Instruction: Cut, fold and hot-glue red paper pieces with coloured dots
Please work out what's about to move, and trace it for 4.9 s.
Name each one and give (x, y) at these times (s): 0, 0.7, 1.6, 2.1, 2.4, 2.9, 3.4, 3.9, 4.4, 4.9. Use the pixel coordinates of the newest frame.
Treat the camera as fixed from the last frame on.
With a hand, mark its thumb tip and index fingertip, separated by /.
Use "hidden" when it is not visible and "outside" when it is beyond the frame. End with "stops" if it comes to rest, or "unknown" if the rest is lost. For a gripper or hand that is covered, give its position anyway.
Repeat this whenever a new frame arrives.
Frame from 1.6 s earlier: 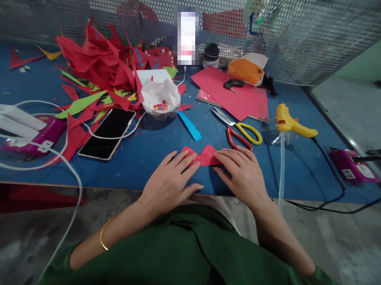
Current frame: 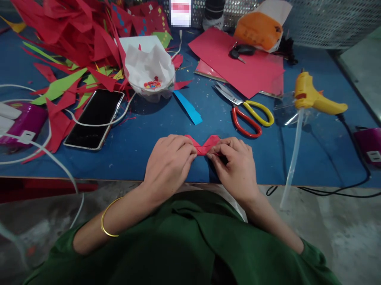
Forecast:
folded red paper piece: (202, 149) (202, 143) (200, 139) stops
left hand: (195, 154)/(195, 156) (199, 142)/(196, 148) (198, 145)/(200, 142) (208, 170)/(203, 147) (212, 173)/(207, 147) (210, 172)/(206, 147) (203, 168)/(205, 151) (184, 143)/(184, 145) (176, 139)/(171, 145) (188, 167)/(196, 148)
right hand: (210, 152)/(210, 155) (209, 144)/(209, 147) (207, 144)/(209, 147) (213, 145)/(214, 147) (215, 144)/(216, 148) (228, 145)/(229, 146) (208, 166)/(204, 147) (196, 170)/(194, 146) (192, 171)/(191, 146) (192, 171)/(190, 148)

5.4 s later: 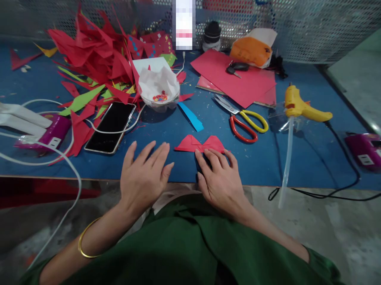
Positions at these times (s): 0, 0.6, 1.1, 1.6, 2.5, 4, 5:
left hand: (174, 165)/(178, 146) (205, 177)/(203, 154) (192, 159)/(198, 155) (196, 149)/(195, 153) (194, 144)/(191, 148) (209, 164)/(206, 149) (207, 163)/(206, 149)
right hand: (199, 173)/(196, 152) (220, 169)/(221, 152) (214, 153)/(208, 153) (208, 149)/(205, 153) (206, 146)/(206, 149) (215, 145)/(217, 148) (211, 167)/(208, 149)

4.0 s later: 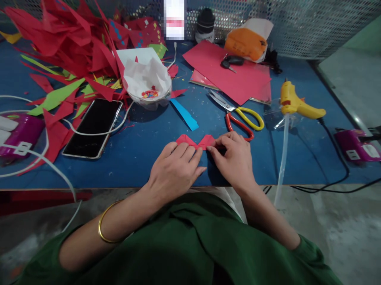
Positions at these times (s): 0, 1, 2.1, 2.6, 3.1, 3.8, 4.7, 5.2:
left hand: (204, 166)/(201, 150) (202, 165)/(201, 150) (180, 145)/(176, 147) (169, 145)/(167, 149) (182, 163)/(188, 151) (187, 168)/(189, 151) (181, 168)/(181, 150) (201, 179)/(197, 155)
right hand: (211, 145)/(212, 148) (207, 169)/(204, 150) (190, 173)/(190, 149) (189, 170)/(188, 149) (190, 170)/(188, 150) (195, 169)/(193, 151) (221, 164)/(218, 150) (225, 155)/(222, 149)

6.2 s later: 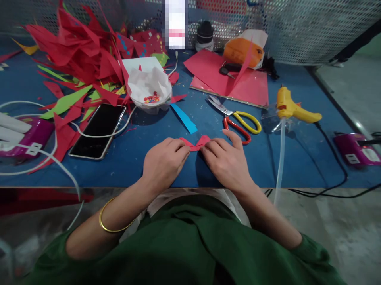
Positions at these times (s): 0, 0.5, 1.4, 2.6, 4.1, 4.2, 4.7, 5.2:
yellow hot glue gun: (292, 108) (292, 108) (292, 108) (292, 108) (268, 142) (254, 151) (232, 159) (230, 160)
left hand: (189, 150)/(188, 152) (188, 152)/(186, 153) (189, 149)/(188, 152) (189, 153)/(187, 153) (190, 155)/(190, 157) (189, 156)/(191, 157) (186, 158)/(191, 159) (185, 160)/(191, 158)
right hand: (206, 148)/(202, 153) (206, 146)/(202, 148) (202, 148)/(201, 150) (206, 150)/(201, 151) (255, 149)/(252, 157) (244, 158)/(246, 170) (225, 168)/(228, 170) unknown

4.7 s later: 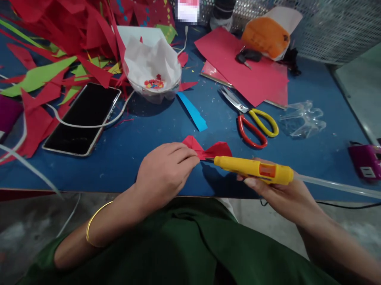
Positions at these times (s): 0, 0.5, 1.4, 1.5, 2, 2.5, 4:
yellow hot glue gun: (255, 170) (253, 171) (249, 174) (250, 174) (252, 174) (247, 174) (268, 171)

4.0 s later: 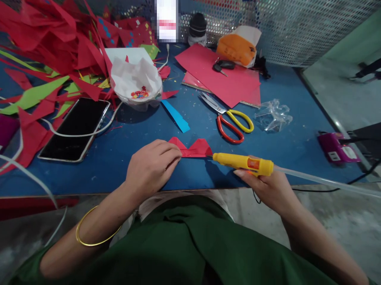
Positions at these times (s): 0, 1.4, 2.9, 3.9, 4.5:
yellow hot glue gun: (244, 163) (246, 166) (199, 167) (199, 167) (217, 164)
left hand: (179, 157)/(182, 157) (179, 156)/(184, 157) (157, 169)/(162, 161) stops
right hand: (234, 169)/(238, 175) (235, 173)/(241, 176) (184, 174)/(195, 176) (184, 175)/(199, 178) (200, 171)/(208, 176)

